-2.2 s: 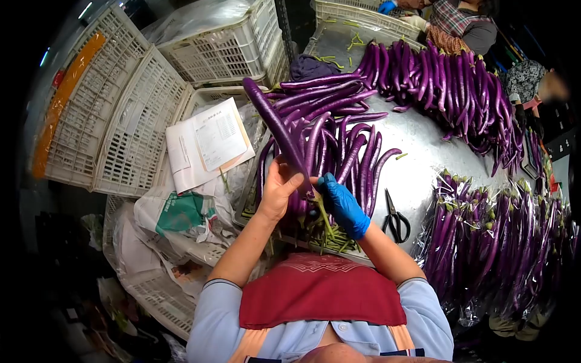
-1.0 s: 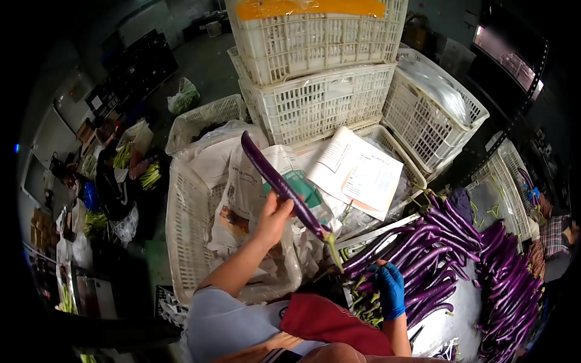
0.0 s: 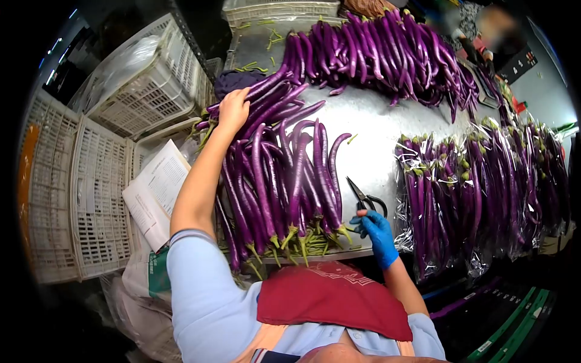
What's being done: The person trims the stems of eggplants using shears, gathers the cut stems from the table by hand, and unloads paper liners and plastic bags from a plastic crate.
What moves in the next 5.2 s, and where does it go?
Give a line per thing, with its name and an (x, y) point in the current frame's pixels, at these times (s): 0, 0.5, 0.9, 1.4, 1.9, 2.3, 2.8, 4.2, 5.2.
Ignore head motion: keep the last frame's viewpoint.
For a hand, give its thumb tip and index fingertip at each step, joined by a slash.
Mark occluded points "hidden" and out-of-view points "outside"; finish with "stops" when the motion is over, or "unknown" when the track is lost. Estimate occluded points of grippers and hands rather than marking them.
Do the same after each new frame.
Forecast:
pair of purple eggplants: hidden (287, 175) (286, 172) (302, 177) (285, 185) (278, 187) (284, 176) (298, 181) (257, 183)
left hand: (248, 100)/(248, 87) (296, 183)/(290, 170) (292, 172)/(283, 169) (306, 184)/(299, 177) (289, 188)/(296, 186) (274, 198)/(294, 173) (292, 188)/(296, 180) (297, 189)/(301, 181) (248, 186)/(264, 169)
right hand: (364, 218)/(359, 214) (336, 199)/(334, 184) (326, 193)/(324, 181) (322, 206)/(319, 189) (316, 222)/(309, 217) (329, 199)/(344, 179) (330, 201)/(328, 190) (328, 204)/(304, 202) (370, 218)/(372, 197)

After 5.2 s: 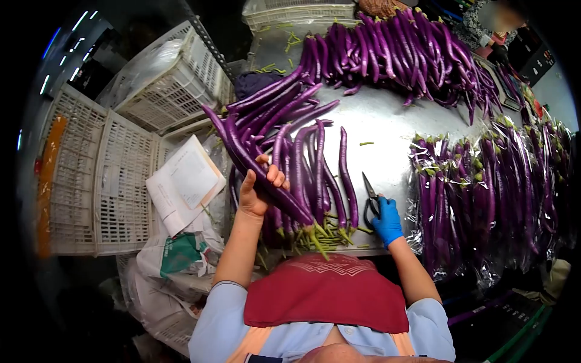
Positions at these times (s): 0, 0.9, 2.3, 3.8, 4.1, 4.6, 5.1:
black shears: (372, 199) (359, 237) (400, 194) (377, 203) (365, 206) (348, 234) (357, 234)
pair of purple eggplants: (257, 170) (293, 151) (369, 165) (386, 174) stops
pair of purple eggplants: hidden hidden hidden (253, 188) (231, 184) (280, 162) (302, 162)
left hand: (249, 172)/(266, 158) (302, 148)/(309, 141) (373, 157)/(381, 158) (264, 195)/(239, 180) (224, 190)/(245, 174) (266, 159)/(291, 140) (291, 163)/(313, 141)
right hand: (378, 216)/(381, 196) (353, 251)/(346, 229) (404, 197)/(392, 197) (364, 200)/(367, 186) (350, 210)/(349, 193) (340, 245)/(336, 225) (349, 238)/(349, 224)

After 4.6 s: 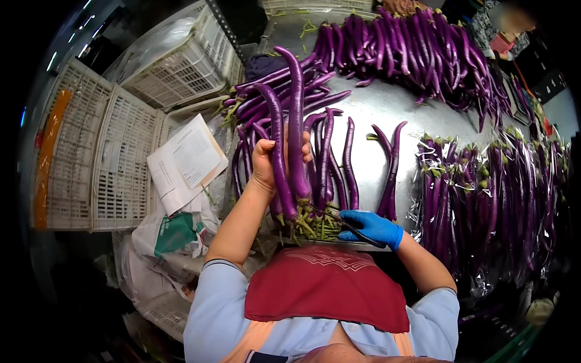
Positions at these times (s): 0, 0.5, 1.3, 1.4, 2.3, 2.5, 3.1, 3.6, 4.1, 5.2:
black shears: (350, 227) (359, 227) (366, 221) (369, 225) (361, 239) (361, 239) (348, 228) (337, 226) (337, 236) (362, 239)
pair of purple eggplants: (288, 145) (307, 148) (336, 146) (342, 147) (390, 165) (394, 173) stops
pair of purple eggplants: hidden hidden hidden hidden (245, 177) (245, 177) (245, 177) (240, 180) (254, 153) (328, 142)
left hand: (274, 142)/(301, 125) (298, 148)/(323, 127) (335, 139)/(350, 142) (344, 141)/(358, 147) (398, 169)/(389, 156) (395, 174)/(391, 168) (242, 191)/(233, 194) (248, 187)/(243, 173) (237, 160)/(264, 132) (318, 145)/(342, 134)
right hand: (340, 237)/(338, 216) (350, 231)/(351, 216) (369, 228)/(364, 217) (370, 228)/(364, 220) (354, 243)/(355, 233) (354, 243)/(355, 231) (338, 236)/(341, 224) (330, 238)/(332, 226) (327, 248)/(326, 224) (353, 248)/(353, 233)

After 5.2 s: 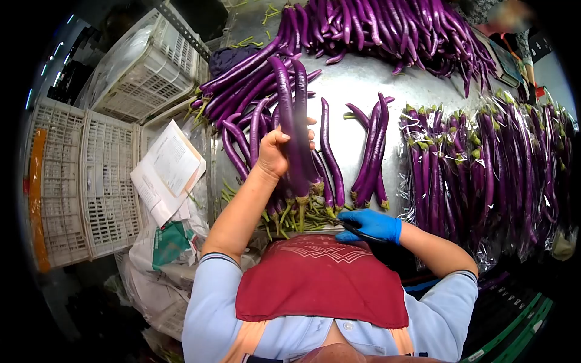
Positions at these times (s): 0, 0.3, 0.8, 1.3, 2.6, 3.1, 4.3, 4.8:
black shears: (349, 228) (339, 221) (342, 223) (342, 224) (331, 210) (328, 224) (346, 229) (345, 230)
pair of purple eggplants: (295, 132) (315, 126) (395, 157) (369, 131) (391, 151) stops
pair of purple eggplants: hidden hidden hidden hidden (236, 157) (219, 151) (341, 103) (396, 117)
left hand: (284, 137)/(311, 120) (309, 141)/(330, 122) (390, 172)/(404, 173) (375, 151)/(370, 128) (235, 166)/(227, 149) (212, 164)/(232, 135) (325, 133)/(325, 94) (382, 143)/(383, 121)
right hand: (339, 239)/(339, 222) (331, 229)/(332, 218) (332, 228)/(334, 218) (332, 228)/(334, 217) (323, 219)/(321, 211) (320, 237)/(317, 215) (340, 240)/(337, 220) (337, 238)/(338, 220)

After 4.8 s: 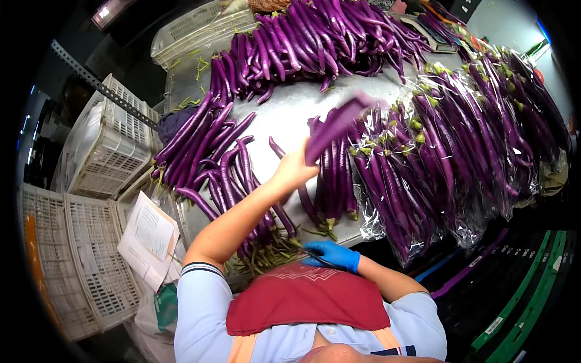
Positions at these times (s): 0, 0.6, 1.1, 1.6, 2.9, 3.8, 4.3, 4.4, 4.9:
black shears: (310, 254) (309, 251) (287, 227) (290, 231) (292, 258) (294, 224) (318, 214) (322, 210) (330, 200)
slender curved purple eggplant: (301, 192) (301, 192) (301, 192) (301, 192) (301, 192) (301, 192) (280, 155) (271, 144) (257, 132)
pair of purple eggplants: (325, 136) (307, 164) (307, 164) (307, 164) (307, 164) (307, 164) hidden hidden hidden
purple eggplant with bent tip: (202, 205) (202, 205) (202, 205) (191, 210) (245, 175) hidden hidden hidden hidden
left hand: (315, 166)/(311, 146) (286, 170)/(286, 162) (214, 222)/(214, 219) (195, 206)/(196, 202) (250, 165)/(250, 157) (273, 173)/(275, 172) (285, 152)/(285, 150) (277, 144)/(276, 140) (273, 143)/(270, 130)
right hand: (304, 264)/(302, 248) (301, 260)/(299, 246) (281, 236)/(278, 229) (283, 241)/(280, 234) (287, 269)/(288, 258) (290, 230)/(285, 227) (314, 218)/(308, 213) (317, 214)/(311, 209) (322, 203)/(319, 196)

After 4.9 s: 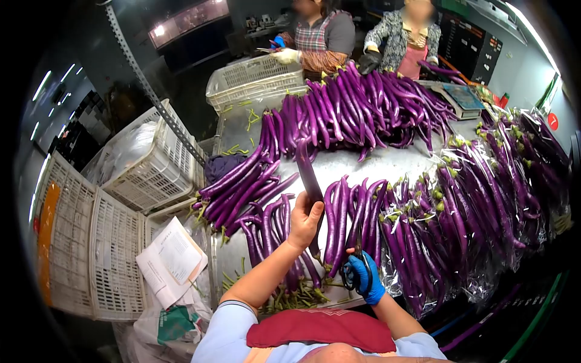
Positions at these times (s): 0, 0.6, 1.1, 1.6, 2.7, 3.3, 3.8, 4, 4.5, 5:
black shears: (359, 256) (356, 263) (333, 271) (331, 270) (324, 269) (325, 269) (322, 271) (320, 272) (290, 272) (294, 263)
slender curved purple eggplant: (312, 192) (231, 165) hidden hidden hidden hidden hidden hidden hidden hidden
curved purple eggplant: hidden (265, 244) (265, 244) (263, 235) (222, 174) (226, 185) stops
long purple eggplant: hidden hidden hidden hidden (247, 247) (247, 247) (236, 259) (242, 258) (224, 249) (232, 255)
slender dark purple eggplant: hidden hidden hidden hidden hidden hidden (247, 266) (247, 266) (242, 241) (258, 254)
left hand: (322, 203)/(319, 192) (235, 166)/(232, 157) (267, 221)/(256, 204) (267, 239)/(255, 226) (223, 180)/(219, 168) (292, 248)/(283, 227) (253, 276)/(243, 273) (259, 275)/(251, 270) (244, 259)/(249, 248) (242, 264)/(249, 251)
right hand: (351, 258)/(349, 252) (349, 264)/(347, 258) (326, 273)/(324, 269) (324, 276)/(322, 269) (317, 274)/(315, 268) (318, 275)/(316, 269) (315, 277)/(313, 271) (313, 279)/(311, 273) (279, 277)/(278, 262) (281, 276)/(283, 260)

